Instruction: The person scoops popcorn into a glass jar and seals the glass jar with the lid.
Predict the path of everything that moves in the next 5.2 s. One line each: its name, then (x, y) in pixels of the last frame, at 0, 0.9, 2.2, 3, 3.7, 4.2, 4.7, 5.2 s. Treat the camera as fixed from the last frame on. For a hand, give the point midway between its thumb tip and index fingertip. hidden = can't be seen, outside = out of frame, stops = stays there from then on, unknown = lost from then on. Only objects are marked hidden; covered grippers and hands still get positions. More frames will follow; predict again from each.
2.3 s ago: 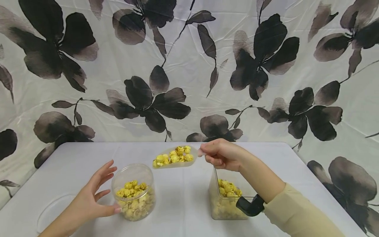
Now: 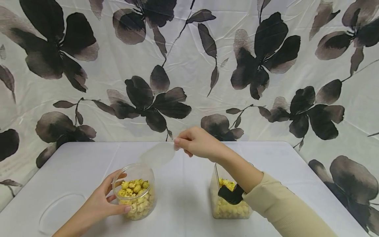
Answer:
translucent plastic scoop: (158, 155) (178, 148) (211, 144) (230, 144) (242, 147) (252, 166) (242, 178) (239, 181)
left hand: (125, 183) (123, 182) (110, 167) (156, 171) (195, 179) (209, 183) (216, 181) (218, 180)
right hand: (169, 146) (193, 141) (226, 141) (246, 142) (257, 147) (259, 156) (245, 168) (238, 173)

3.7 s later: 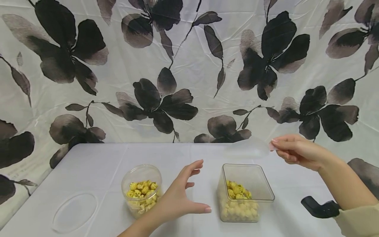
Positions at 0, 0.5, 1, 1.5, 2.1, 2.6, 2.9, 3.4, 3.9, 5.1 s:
translucent plastic scoop: (250, 149) (260, 168) (250, 180) (247, 183) (240, 186) (242, 187) stops
left hand: (202, 181) (217, 185) (223, 182) stops
right hand: (265, 148) (268, 158) (253, 170) (246, 175) (238, 175) (244, 178) (247, 179) (246, 181) (245, 183) (248, 183)

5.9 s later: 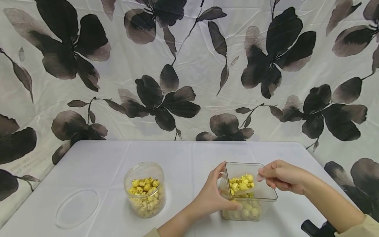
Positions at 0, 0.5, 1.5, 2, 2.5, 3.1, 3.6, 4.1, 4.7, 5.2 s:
translucent plastic scoop: (243, 184) (245, 183) (244, 174) (244, 173) (246, 177) (248, 178) (249, 177) (251, 175) (251, 169) (246, 162)
right hand: (253, 177) (256, 177) (256, 169) (258, 169) (261, 173) (264, 175) (265, 174) (268, 172) (268, 166) (263, 160)

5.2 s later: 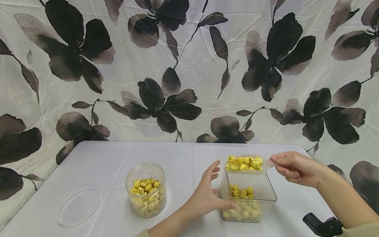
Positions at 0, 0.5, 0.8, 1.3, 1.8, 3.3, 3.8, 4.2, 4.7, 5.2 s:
translucent plastic scoop: (247, 164) (240, 159) (236, 157) (225, 153) (212, 152) (165, 162) (158, 169) stops
left hand: (222, 178) (208, 171) (196, 164) (174, 159) (140, 166) (135, 179) stops
right hand: (264, 162) (258, 156) (253, 154) (242, 150) (229, 148) (183, 153) (172, 159) (163, 160) stops

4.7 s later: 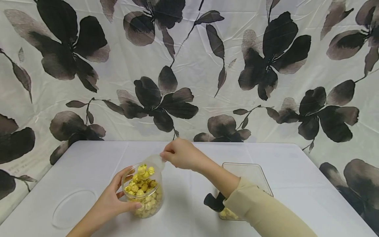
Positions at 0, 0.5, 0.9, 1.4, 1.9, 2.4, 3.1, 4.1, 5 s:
translucent plastic scoop: (150, 169) (152, 168) (152, 168) (158, 156) (171, 147) (186, 144) (206, 138) (238, 149) (255, 159)
left hand: (133, 181) (133, 181) (133, 181) (133, 181) (133, 181) (133, 181) (132, 181) (121, 165) (180, 168)
right hand: (157, 157) (158, 159) (159, 161) (168, 150) (184, 141) (199, 138) (221, 134) (251, 144) (266, 151)

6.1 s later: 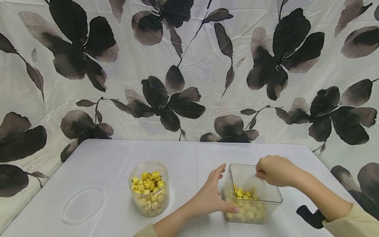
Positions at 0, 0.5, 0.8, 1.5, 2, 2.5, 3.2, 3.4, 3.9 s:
translucent plastic scoop: (253, 186) (252, 187) (247, 190) (250, 189) (248, 190) (245, 191) (246, 190) (248, 189) (249, 186)

